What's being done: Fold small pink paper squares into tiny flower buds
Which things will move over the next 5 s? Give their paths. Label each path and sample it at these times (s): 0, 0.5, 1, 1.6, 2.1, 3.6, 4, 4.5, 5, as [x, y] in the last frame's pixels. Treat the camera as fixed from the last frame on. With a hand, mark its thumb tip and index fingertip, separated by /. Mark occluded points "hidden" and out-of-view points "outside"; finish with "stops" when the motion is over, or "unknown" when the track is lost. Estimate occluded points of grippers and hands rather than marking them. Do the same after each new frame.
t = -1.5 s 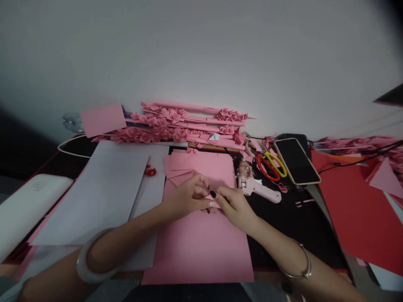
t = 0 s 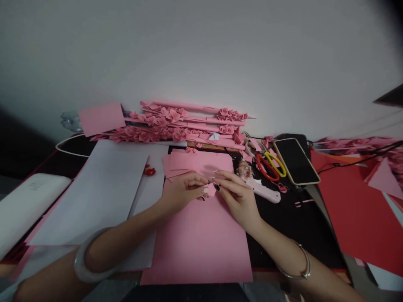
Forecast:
small folded pink paper: [211, 189] [209, 188] [209, 188] [209, 189] [206, 187] [205, 183] [208, 187] [211, 196] [212, 197]
left hand: [210, 188]/[207, 184] [210, 187]/[205, 182] [209, 187]/[204, 183] [208, 186]/[207, 183] [207, 184]/[204, 180] [210, 187]/[208, 177] [210, 191]/[207, 178] [213, 203]/[210, 190] [213, 203]/[212, 190]
right hand: [222, 187]/[211, 179] [221, 188]/[210, 180] [219, 187]/[213, 182] [221, 188]/[212, 186] [217, 193]/[207, 191] [218, 192]/[206, 187] [221, 187]/[218, 180] [213, 194]/[223, 209] [214, 194]/[221, 208]

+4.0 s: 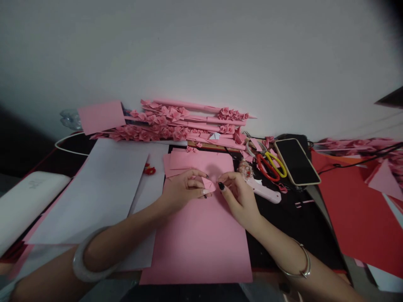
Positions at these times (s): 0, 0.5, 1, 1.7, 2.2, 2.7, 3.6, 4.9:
small folded pink paper: [208, 186] [211, 196] [213, 197] [211, 194] [208, 192] [207, 194] [210, 195] [210, 198]
left hand: [211, 191]/[207, 178] [214, 202]/[211, 190] [213, 203]/[212, 189] [211, 191]/[213, 191] [213, 194]/[216, 186] [215, 198]/[218, 188] stops
right hand: [222, 187]/[218, 180] [213, 194]/[224, 208] [215, 193]/[221, 208] [216, 196]/[221, 202] [215, 195]/[215, 201] [217, 191]/[218, 195] [218, 184]/[220, 190] [217, 191]/[220, 199]

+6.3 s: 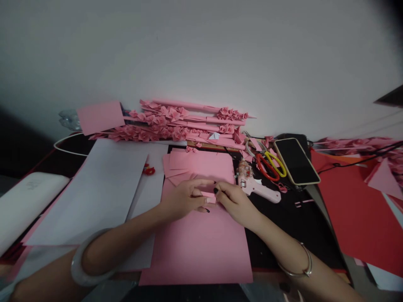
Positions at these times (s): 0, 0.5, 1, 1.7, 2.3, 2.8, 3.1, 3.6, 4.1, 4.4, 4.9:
small folded pink paper: [210, 198] [209, 198] [210, 199] [208, 201] [208, 194] [212, 197] [212, 198] [211, 193] [208, 188] stops
left hand: [211, 201]/[215, 184] [213, 201]/[216, 185] [214, 201]/[217, 183] [215, 208]/[220, 186] [214, 203]/[217, 181] [214, 202]/[217, 174] [214, 203]/[215, 175] [214, 197]/[216, 201] [213, 188]/[213, 193] stops
right hand: [218, 192]/[221, 201] [216, 192]/[221, 202] [216, 192]/[217, 203] [216, 197]/[220, 207] [217, 195]/[222, 204] [217, 190]/[212, 189] [216, 193]/[208, 190] [218, 189]/[214, 192] [220, 193]/[207, 185] stops

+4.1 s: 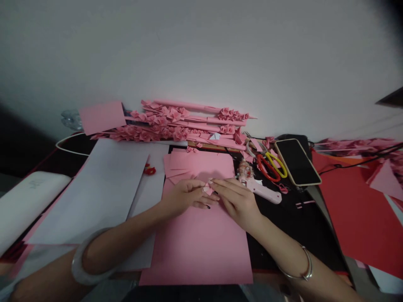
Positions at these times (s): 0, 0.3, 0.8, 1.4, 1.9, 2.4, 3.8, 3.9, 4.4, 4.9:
small folded pink paper: [208, 188] [208, 188] [207, 187] [212, 196] [212, 206] [211, 196] [211, 194] stops
left hand: [214, 189]/[214, 193] [214, 187]/[214, 193] [214, 189]/[213, 193] [216, 200]/[217, 205] [219, 212]/[215, 219] [215, 197]/[212, 206] [211, 192]/[212, 195] [210, 193]/[213, 193] [211, 192]/[210, 194] [209, 195]/[205, 196]
right hand: [220, 193]/[208, 185] [221, 194]/[207, 185] [222, 195]/[206, 186] [221, 189]/[220, 194] [216, 200]/[224, 212] [218, 193]/[221, 202] [217, 194]/[220, 201] [218, 192]/[221, 200] [220, 189]/[217, 190] [219, 197]/[214, 190]

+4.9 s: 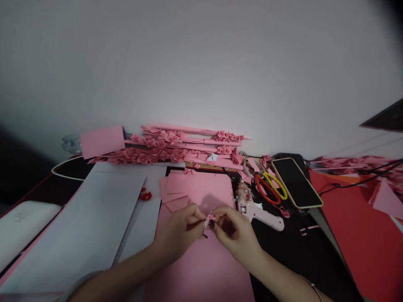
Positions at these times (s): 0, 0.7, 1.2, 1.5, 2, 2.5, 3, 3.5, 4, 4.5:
left hand: [207, 224]/[202, 225] [207, 222]/[203, 225] [207, 220]/[202, 222] [208, 222]/[203, 223] [208, 222]/[203, 224] [208, 223]/[201, 222] [212, 221]/[209, 216] [211, 216]/[207, 214] [208, 212]/[206, 212] [210, 216]/[208, 214]
right hand: [217, 226]/[211, 219] [217, 226]/[210, 219] [217, 227]/[209, 218] [217, 226]/[210, 219] [217, 225]/[210, 218] [220, 220]/[212, 216] [219, 218]/[211, 218] [218, 227]/[208, 216] [217, 231]/[206, 215] [217, 231]/[205, 213]

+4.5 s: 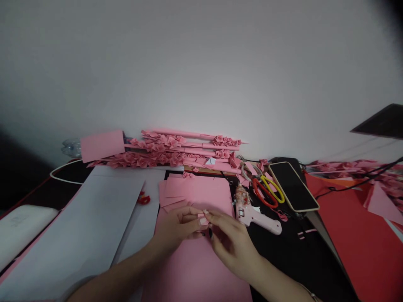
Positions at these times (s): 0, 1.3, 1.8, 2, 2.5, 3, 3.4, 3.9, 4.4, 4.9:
small folded pink paper: [204, 220] [211, 236] [211, 232] [208, 227] [208, 225] [207, 226] [206, 228] [209, 222] [208, 230] [208, 232]
left hand: [208, 219]/[206, 217] [212, 236]/[208, 228] [210, 231]/[207, 225] [208, 224]/[208, 225] [205, 226]/[212, 224] [203, 230]/[210, 227] [203, 226]/[207, 227] [203, 215]/[205, 218] [208, 218]/[202, 243] [210, 224]/[203, 250]
right hand: [215, 235]/[203, 216] [213, 227]/[222, 243] [214, 225]/[224, 241] [213, 225]/[220, 241] [212, 230]/[219, 243] [211, 232]/[219, 244] [210, 233]/[221, 245] [215, 224]/[220, 238] [212, 230]/[219, 244] [212, 229]/[216, 243]

